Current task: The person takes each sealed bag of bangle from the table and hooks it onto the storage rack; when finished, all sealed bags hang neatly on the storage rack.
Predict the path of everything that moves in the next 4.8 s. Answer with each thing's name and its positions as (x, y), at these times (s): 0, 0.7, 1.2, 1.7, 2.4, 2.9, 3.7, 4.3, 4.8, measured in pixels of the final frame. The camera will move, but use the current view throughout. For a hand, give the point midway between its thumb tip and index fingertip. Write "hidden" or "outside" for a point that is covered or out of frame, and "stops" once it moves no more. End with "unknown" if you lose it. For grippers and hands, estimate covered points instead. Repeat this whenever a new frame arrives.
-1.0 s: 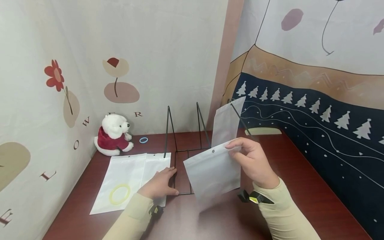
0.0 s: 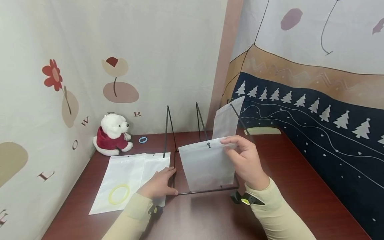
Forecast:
sealed bag with pink bangle: (208, 166) (205, 160) (198, 161) (199, 160) (202, 154) (203, 151) (202, 147) stops
right hand: (219, 145) (215, 145) (209, 154) (207, 162) (205, 157) (205, 151) (205, 149) (203, 156) (204, 154)

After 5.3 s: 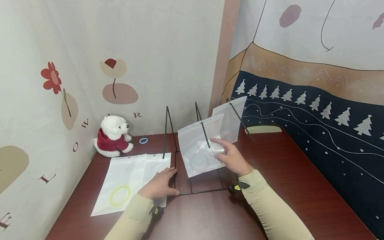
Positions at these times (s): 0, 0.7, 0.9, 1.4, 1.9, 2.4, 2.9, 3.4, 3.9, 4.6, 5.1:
sealed bag with pink bangle: (203, 145) (203, 144) (202, 144) (202, 144) (202, 141) (201, 136) (200, 135) (201, 134) (201, 132) (200, 127) (200, 127)
right hand: (207, 148) (209, 145) (208, 145) (209, 144) (209, 144) (210, 142) (209, 142) (209, 142) (209, 143) (216, 148) (221, 153)

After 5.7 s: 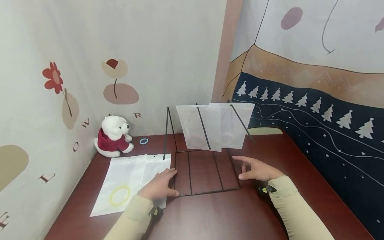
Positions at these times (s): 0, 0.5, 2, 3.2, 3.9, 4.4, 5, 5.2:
left hand: (172, 183) (172, 183) (105, 165) (98, 173) (95, 168) (101, 169) (103, 163) (103, 162)
right hand: (231, 168) (229, 175) stops

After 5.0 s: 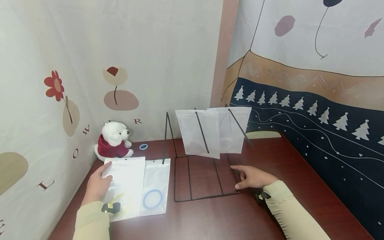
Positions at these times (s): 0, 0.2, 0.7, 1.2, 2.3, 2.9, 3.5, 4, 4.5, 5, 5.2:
sealed bag with yellow bangle: (124, 189) (124, 188) (126, 186) (126, 185) (131, 184) (136, 182) (145, 181) (153, 186) (156, 182) (161, 182) (165, 179)
left hand: (102, 169) (102, 167) (104, 164) (106, 158) (108, 157) (114, 159) (122, 163) (128, 169) (131, 168) (133, 167) (135, 166)

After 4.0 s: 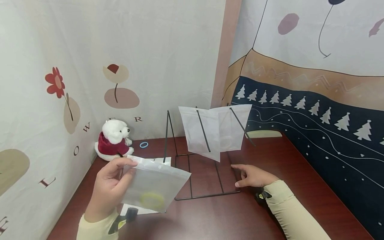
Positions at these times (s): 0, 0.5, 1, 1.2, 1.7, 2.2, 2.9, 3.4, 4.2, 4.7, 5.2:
sealed bag with yellow bangle: (154, 185) (158, 180) (162, 181) (166, 178) (171, 178) (169, 177) (171, 178) (173, 177) (169, 175) (167, 172) (166, 171)
left hand: (129, 168) (132, 166) (135, 165) (136, 164) (142, 167) (145, 169) (148, 174) (152, 175) (151, 170) (149, 165) (147, 161)

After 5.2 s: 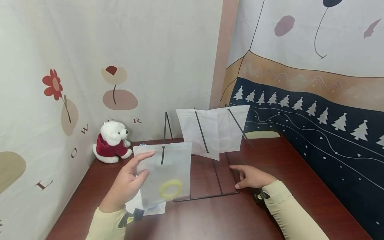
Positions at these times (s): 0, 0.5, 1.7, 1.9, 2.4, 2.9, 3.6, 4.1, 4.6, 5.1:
sealed bag with yellow bangle: (164, 173) (163, 171) (169, 170) (170, 169) (171, 168) (173, 165) (170, 162) (169, 160) stops
left hand: (145, 162) (143, 159) (151, 170) (153, 171) (158, 177) (160, 178) (160, 174) (159, 171) (157, 169) (155, 167)

